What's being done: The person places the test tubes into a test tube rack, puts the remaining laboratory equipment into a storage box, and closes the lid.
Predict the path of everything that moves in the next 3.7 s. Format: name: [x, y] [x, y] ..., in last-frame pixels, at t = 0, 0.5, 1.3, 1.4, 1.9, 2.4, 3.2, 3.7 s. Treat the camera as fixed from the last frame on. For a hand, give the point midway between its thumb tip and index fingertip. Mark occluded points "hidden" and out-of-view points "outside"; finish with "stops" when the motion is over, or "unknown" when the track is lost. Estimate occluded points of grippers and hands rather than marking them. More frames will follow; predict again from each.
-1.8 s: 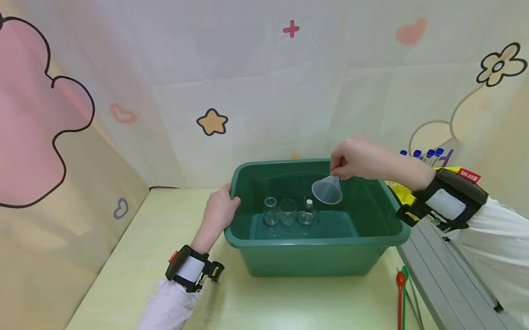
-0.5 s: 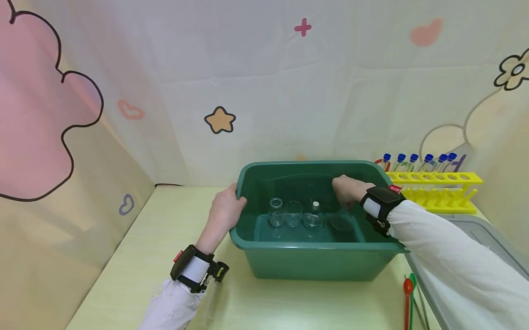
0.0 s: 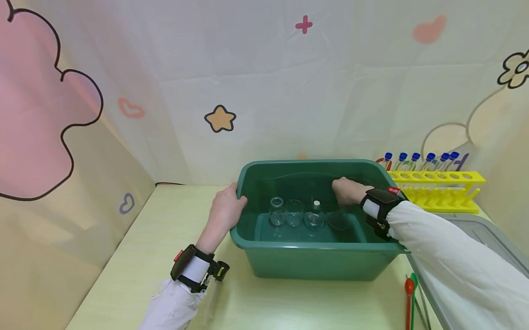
clear plastic funnel: [338, 219] [337, 221] [355, 240] stops
green plastic storage box: [322, 220] [322, 220] [322, 220] [322, 220] [322, 220] [322, 222] [321, 233] [318, 239]
left hand: [247, 193] [248, 194] [248, 195] [248, 194] [248, 195] [247, 196] [242, 203] [239, 209]
right hand: [340, 200] [341, 204] [346, 174] [357, 171] [383, 185] [386, 188] [387, 198] [388, 203]

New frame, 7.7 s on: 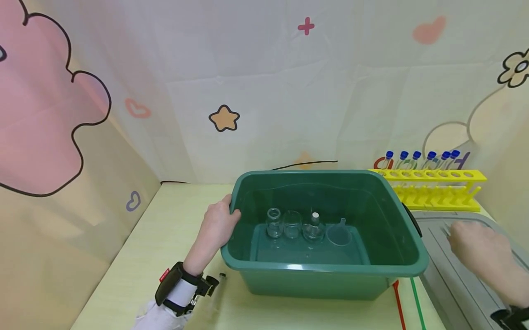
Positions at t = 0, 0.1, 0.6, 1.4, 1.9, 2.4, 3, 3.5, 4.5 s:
metal tweezers: [447, 234] [447, 207] [411, 158] [301, 209] [290, 229] [289, 238] [287, 239] [288, 242] [299, 243]
right hand: [443, 234] [446, 216] [414, 178] [315, 212] [306, 228] [302, 232] [298, 233] [301, 236] [297, 229]

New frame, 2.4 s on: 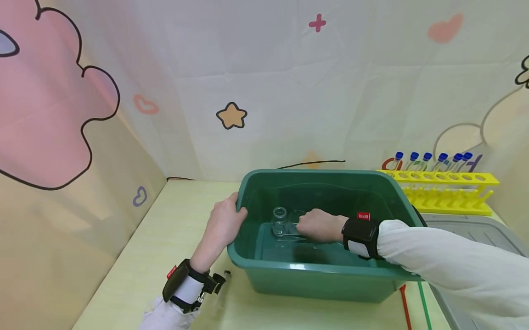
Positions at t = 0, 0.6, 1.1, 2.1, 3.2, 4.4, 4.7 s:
metal tweezers: [295, 237] [293, 239] [294, 241] [305, 243] stops
right hand: [308, 232] [304, 233] [306, 236] [303, 229] [332, 168] [441, 198] [433, 221]

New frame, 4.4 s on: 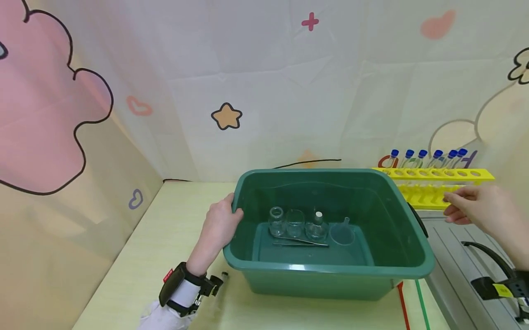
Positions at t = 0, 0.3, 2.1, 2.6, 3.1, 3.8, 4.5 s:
green plastic spoon: [422, 303] [422, 303] hidden hidden [450, 227] [404, 180] [331, 208]
right hand: [437, 195] [429, 218] unknown

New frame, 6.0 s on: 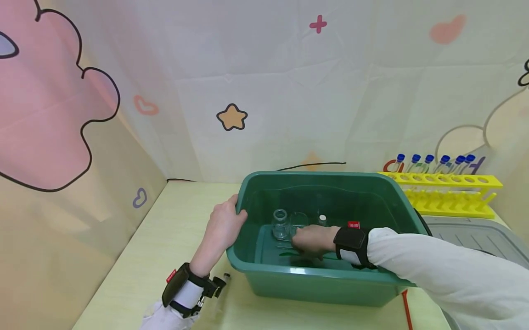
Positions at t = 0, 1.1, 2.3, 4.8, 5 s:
right hand: [306, 249] [303, 244] [340, 176] unknown

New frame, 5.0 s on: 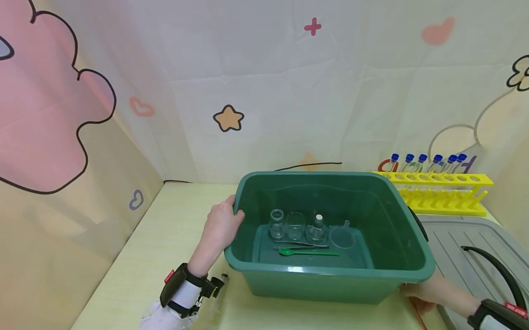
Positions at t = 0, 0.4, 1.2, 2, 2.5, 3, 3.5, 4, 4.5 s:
red plastic spoon: hidden hidden [429, 196] [335, 216] [310, 243] [304, 261] stops

